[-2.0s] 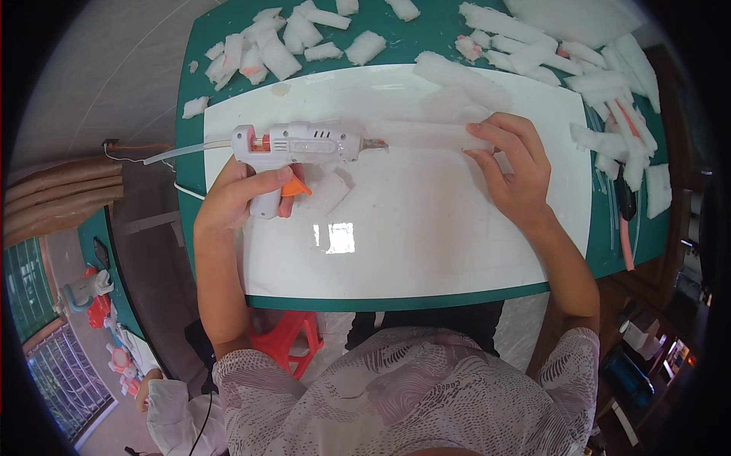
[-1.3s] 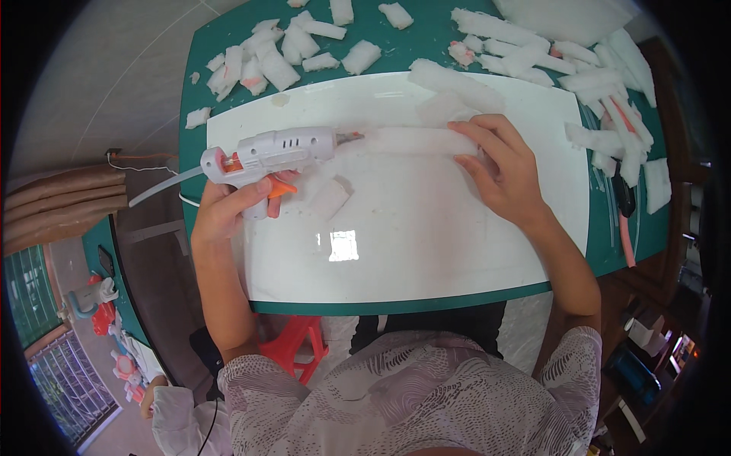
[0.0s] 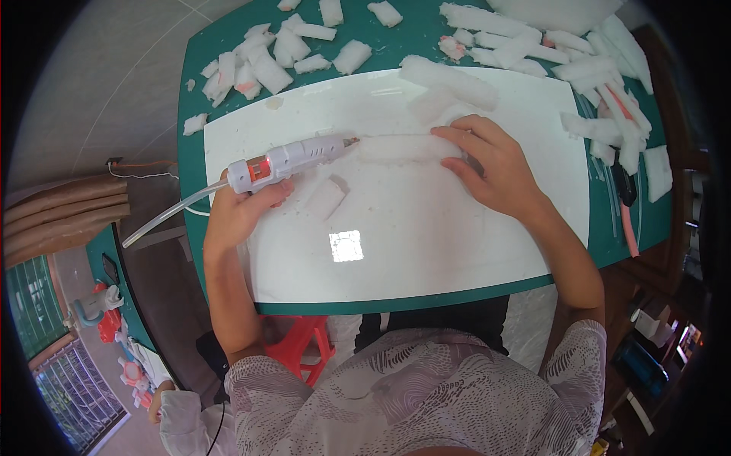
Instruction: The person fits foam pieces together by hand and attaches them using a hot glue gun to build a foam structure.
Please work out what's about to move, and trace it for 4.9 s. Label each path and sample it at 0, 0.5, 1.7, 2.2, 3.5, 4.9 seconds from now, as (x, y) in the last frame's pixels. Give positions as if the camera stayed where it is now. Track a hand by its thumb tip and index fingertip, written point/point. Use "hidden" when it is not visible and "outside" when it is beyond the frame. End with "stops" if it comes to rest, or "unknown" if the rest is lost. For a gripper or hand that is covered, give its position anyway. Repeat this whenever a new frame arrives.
white hot glue gun with orange trigger: (286, 161) (288, 167) (281, 163) (291, 175) stops
small white foam block: (326, 198) (326, 198) (326, 198) (328, 193) (351, 148) (354, 147)
left hand: (283, 189)/(285, 175) (286, 195)/(285, 178) (258, 193)/(260, 165) (322, 203)/(321, 173) (350, 163)/(346, 133) (348, 161)/(347, 129)
right hand: (447, 162)/(439, 135) (447, 161)/(438, 135) (441, 157)/(432, 132) (437, 153)/(428, 129) stops

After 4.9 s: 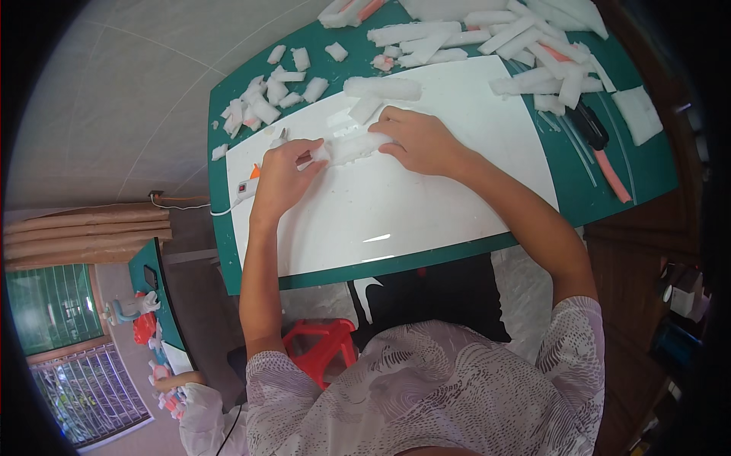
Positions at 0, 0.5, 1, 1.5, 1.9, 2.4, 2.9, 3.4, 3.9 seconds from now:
long white foam strip: (359, 146) (354, 135) (341, 150) (337, 169) (349, 170) (349, 169) (348, 169) (351, 174) (352, 161)
small white foam block: (321, 152) (307, 131) (310, 121) (337, 147) (355, 135) (349, 131) (351, 131) (368, 139) (377, 128)
left hand: (321, 164)/(318, 141) (307, 165)/(280, 117) (350, 149)/(326, 128) (339, 172)/(336, 140) (343, 171)/(348, 140) (336, 165)/(347, 145) (337, 165)/(349, 147) (243, 183)/(240, 170) (251, 198)/(256, 173)
right hand: (385, 149)/(375, 132) (380, 143)/(372, 124) (367, 178)/(358, 148) (378, 149)/(362, 123) (382, 148)/(359, 123) (378, 150)/(371, 135) (378, 142)/(377, 138) (390, 153)/(392, 147) (395, 148)/(399, 142)

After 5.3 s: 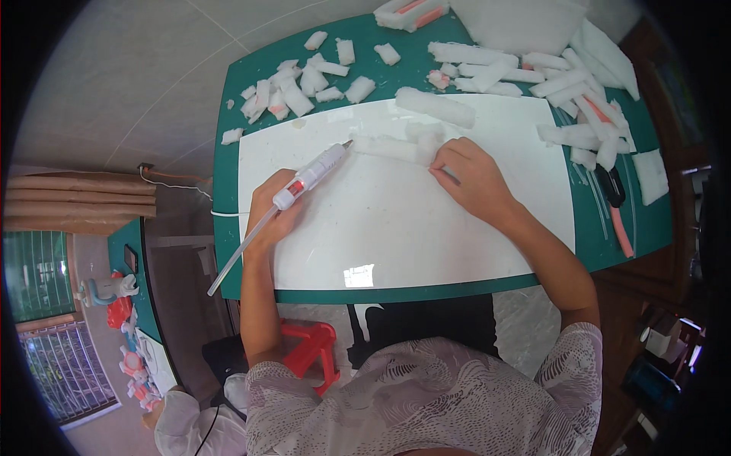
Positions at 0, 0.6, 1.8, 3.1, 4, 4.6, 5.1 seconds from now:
white hot glue gun with orange trigger: (310, 177) (313, 174) (307, 178) (303, 208) stops
small white foam block: (423, 130) (423, 130) (423, 130) (415, 122) (353, 148) stops
left hand: (297, 199)/(297, 188) (301, 197)/(302, 187) (294, 204)/(293, 195) (406, 128)/(418, 114) (351, 156)/(354, 129) (351, 156)/(351, 137) (353, 157)/(354, 140)
right hand: (438, 173)/(444, 170) (437, 173)/(443, 170) (438, 173)/(443, 170) (442, 163)/(445, 161) (442, 164)/(446, 161) (443, 165)/(446, 160) (431, 162)/(433, 136)

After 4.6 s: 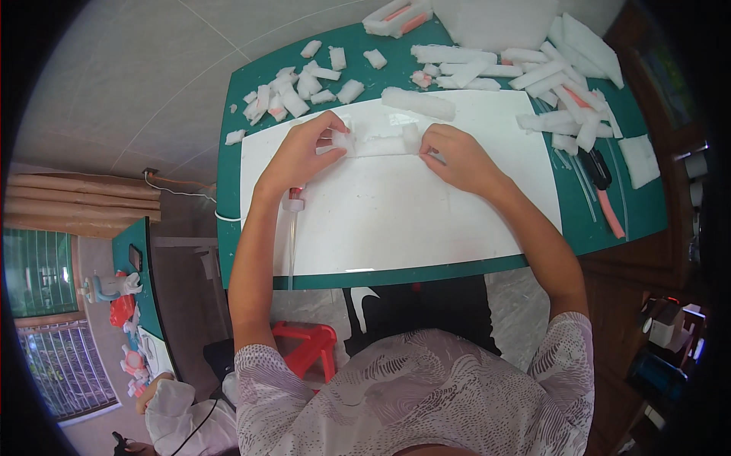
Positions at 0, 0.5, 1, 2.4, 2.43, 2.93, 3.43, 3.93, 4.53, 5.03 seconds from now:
right hand: (427, 157)/(430, 153) (415, 155)/(416, 130) (410, 157)/(409, 130) (411, 159)/(409, 135) (411, 159)/(409, 135) (411, 160)/(410, 135) (418, 162)/(407, 132) (418, 164)/(406, 129) (413, 160)/(414, 136) (412, 159)/(412, 137)

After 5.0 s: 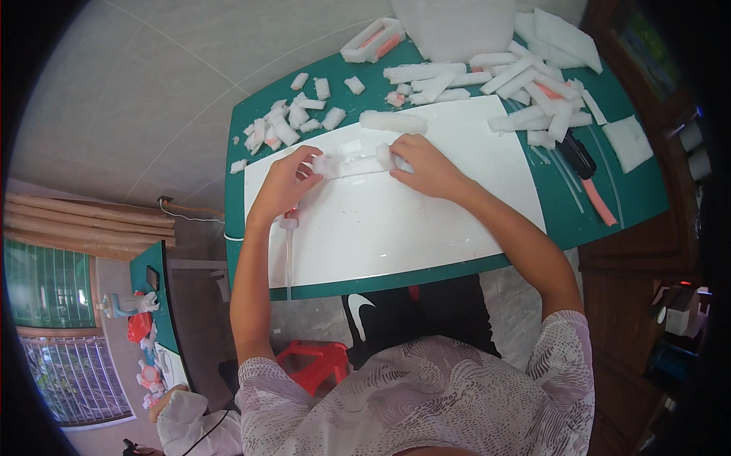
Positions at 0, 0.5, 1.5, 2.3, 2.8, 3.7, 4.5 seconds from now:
long white foam strip: (359, 166) (360, 168) (358, 168) (357, 148) (354, 160) stops
small white foam block: (385, 156) (384, 158) (385, 157) (392, 133) (389, 141) stops
small white foam block: (326, 166) (330, 164) (329, 167) (321, 135) (318, 143) (321, 153) (322, 141)
left hand: (319, 179)/(319, 156) (334, 178)/(329, 159) (327, 178)/(327, 163) (326, 169)/(308, 115) (332, 175)/(316, 120) (334, 180)/(322, 136) (330, 172)/(315, 120)

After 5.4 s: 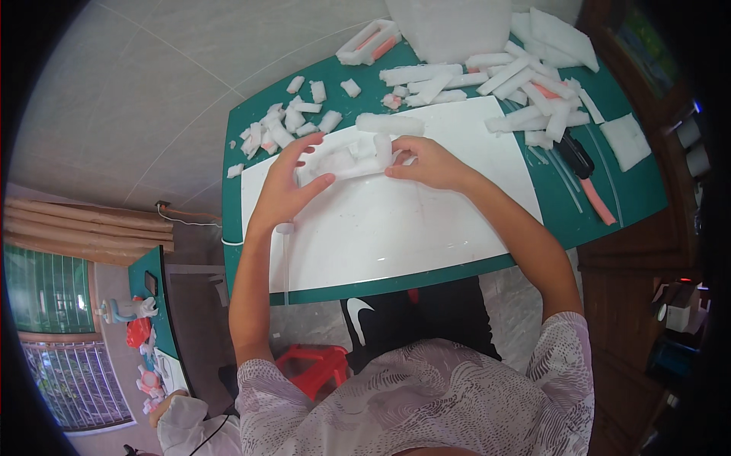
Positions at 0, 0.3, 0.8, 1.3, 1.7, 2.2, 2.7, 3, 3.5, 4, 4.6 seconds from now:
white hot glue gun with orange trigger: (284, 226) (284, 226) (284, 226) (284, 226) (284, 226) (284, 226) (284, 226) (286, 203) (287, 203) (264, 213) (272, 213)
small white foam block: (383, 149) (378, 158) (381, 163) stops
small white foam block: (314, 163) (329, 171) (323, 178) (326, 182) (327, 182) (322, 181) (325, 184) stops
left hand: (331, 179)/(323, 136) (334, 181)/(340, 150) (321, 189)/(323, 166) (325, 194)/(328, 173) (326, 194)/(331, 171) (323, 193)/(323, 157) (266, 217)/(272, 193) (270, 232)/(273, 200) (273, 229)/(274, 202) (271, 234)/(271, 221) (278, 235)/(282, 232)

